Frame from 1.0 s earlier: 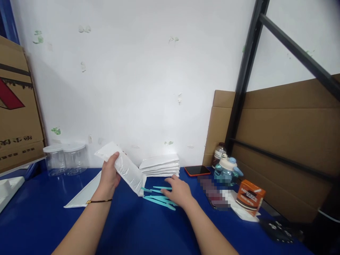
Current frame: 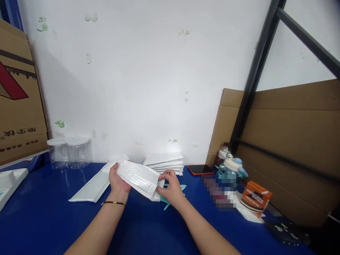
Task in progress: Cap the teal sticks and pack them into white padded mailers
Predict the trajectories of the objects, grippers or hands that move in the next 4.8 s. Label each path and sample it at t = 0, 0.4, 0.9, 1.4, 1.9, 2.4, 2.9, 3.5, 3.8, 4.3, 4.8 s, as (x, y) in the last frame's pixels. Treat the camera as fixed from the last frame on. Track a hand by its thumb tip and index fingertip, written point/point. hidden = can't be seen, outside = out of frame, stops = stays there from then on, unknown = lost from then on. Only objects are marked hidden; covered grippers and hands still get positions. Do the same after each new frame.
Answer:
white padded mailer: (136, 178) (140, 179) (136, 178) (141, 169) (123, 170) (125, 185) (128, 178) (123, 180) stops
teal stick: hidden hidden hidden hidden hidden hidden hidden hidden (165, 189) (162, 180) (162, 178)
left hand: (120, 164)/(127, 161) (124, 167)/(130, 163) (120, 168)/(127, 162) (145, 167)/(145, 162) (122, 164)/(120, 161) (128, 176)/(128, 165) (127, 188)/(140, 174) (157, 196)/(161, 189) (156, 188)/(157, 191) (151, 183)/(152, 181) (155, 185)/(154, 188)
right hand: (158, 187)/(159, 181) (160, 189)/(157, 185) (155, 193)/(154, 185) (160, 187)/(157, 184) (174, 183)/(172, 184) (177, 183)/(173, 182) (185, 185)/(183, 183) (173, 193)/(168, 189) (175, 188)/(174, 187) (174, 186)/(172, 183) (172, 185)/(171, 187)

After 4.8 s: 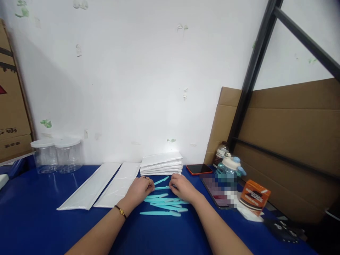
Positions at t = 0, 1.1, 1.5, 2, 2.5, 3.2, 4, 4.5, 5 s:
left hand: (153, 188)/(153, 191) (153, 194)/(153, 196) (155, 186)/(155, 191) (156, 202)/(156, 198) (157, 196)/(157, 198) (159, 196)/(158, 194) (151, 187)/(152, 188) (161, 201)/(160, 201) (161, 194)/(157, 200)
right hand: (171, 187)/(170, 189) (165, 195)/(164, 194) (173, 187)/(171, 189) (170, 205)/(167, 200) (170, 196)/(167, 198) (176, 201)/(176, 198) (180, 189)/(181, 187) (178, 203)/(176, 197) (173, 199)/(173, 196)

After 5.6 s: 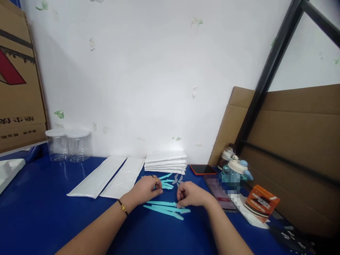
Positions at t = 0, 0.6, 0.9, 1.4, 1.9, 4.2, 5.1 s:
teal stick: (164, 211) (164, 211) (164, 211) (164, 211) (164, 211) hidden (163, 199)
teal stick: hidden (170, 209) (170, 209) (168, 197) (162, 190) hidden (163, 190)
teal stick: (165, 203) (167, 195) (163, 187) hidden hidden hidden hidden
left hand: (161, 192)/(160, 190) (158, 193)/(158, 197) (155, 185)/(155, 188) (159, 198)/(160, 198) (152, 187)/(153, 189) (173, 221)/(181, 215) (152, 197)/(153, 199)
right hand: (179, 208)/(180, 202) (179, 197)/(176, 197) (182, 191)/(181, 191) (182, 201)/(178, 201) (185, 191)/(183, 190) (182, 187)/(178, 188) (180, 201)/(179, 200)

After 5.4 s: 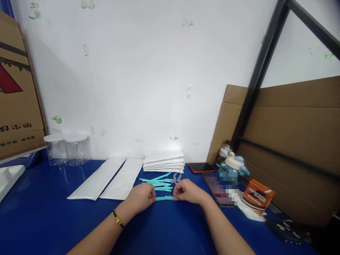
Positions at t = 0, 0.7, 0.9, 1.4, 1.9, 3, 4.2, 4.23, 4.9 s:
teal stick: (162, 198) (158, 205) stops
teal stick: (162, 189) (161, 189) (161, 192) (161, 196) (161, 196) (159, 202) stops
teal stick: hidden hidden hidden (162, 190) (162, 190) (162, 189) (162, 196) (162, 196) (160, 199)
clear plastic cap: (175, 198) (172, 205) stops
clear plastic cap: hidden (176, 188) (176, 190) (174, 194) (175, 195) (173, 201) stops
clear plastic cap: hidden hidden hidden hidden hidden (180, 187) (171, 195) (171, 195) (173, 198)
left hand: (152, 199)/(153, 199) (152, 190)/(151, 189) (151, 192)/(151, 191) (151, 195)/(151, 197) (150, 196)/(151, 197) (151, 189)/(151, 193) (154, 197)/(154, 199) (155, 197)/(154, 198) (150, 192)/(150, 194)
right hand: (176, 200)/(175, 199) (180, 189)/(179, 189) (181, 192)/(180, 193) (180, 196)/(179, 196) (179, 197)/(178, 198) (184, 189)/(184, 192) (173, 194)/(170, 196) (173, 194)/(170, 197) (180, 185)/(180, 185)

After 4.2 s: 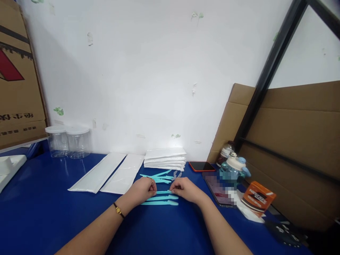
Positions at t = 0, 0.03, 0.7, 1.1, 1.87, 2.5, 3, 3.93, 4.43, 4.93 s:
teal stick: hidden hidden hidden hidden (159, 180) (159, 178) (163, 180) (163, 189) hidden hidden
clear plastic cap: hidden hidden (178, 182) (175, 188) (174, 193) stops
clear plastic cap: hidden hidden hidden hidden (183, 182) (179, 184) (176, 177) (174, 191) stops
left hand: (154, 193)/(155, 195) (155, 193)/(155, 194) (150, 188)/(150, 190) (150, 188)/(150, 190) (150, 180)/(150, 179) (152, 176)/(151, 180) (155, 174)/(152, 184) (158, 185)/(154, 189) unknown
right hand: (173, 191)/(170, 193) (173, 192)/(170, 193) (181, 183)/(181, 183) (179, 190)/(179, 189) (186, 180)/(186, 182) (181, 185)/(182, 185) (178, 176)/(179, 177) (176, 184)/(175, 184) (177, 181)/(175, 181) (180, 183)/(177, 183)

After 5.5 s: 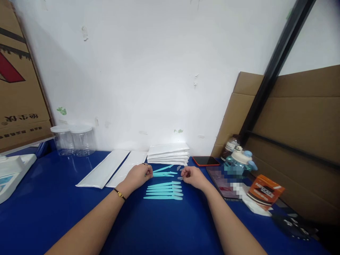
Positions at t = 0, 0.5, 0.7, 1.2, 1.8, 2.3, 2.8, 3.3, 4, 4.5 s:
teal stick: (162, 176) (163, 180) (164, 181) stops
clear plastic cap: (181, 178) (175, 180) (174, 181) (175, 184) stops
clear plastic cap: hidden hidden hidden (185, 172) (179, 177) (176, 177) (174, 180) (174, 181) (174, 181) hidden
clear plastic cap: hidden hidden hidden hidden hidden hidden hidden (182, 169) (181, 177) (175, 180)
right hand: (185, 179)/(183, 178) (178, 181)/(177, 180) (177, 181)/(175, 180) (190, 171)/(185, 169) (183, 177)/(181, 179) (180, 177)/(178, 179) (176, 179)/(175, 182) (185, 172)/(181, 172) (182, 180)/(180, 178) (176, 179)/(174, 177)

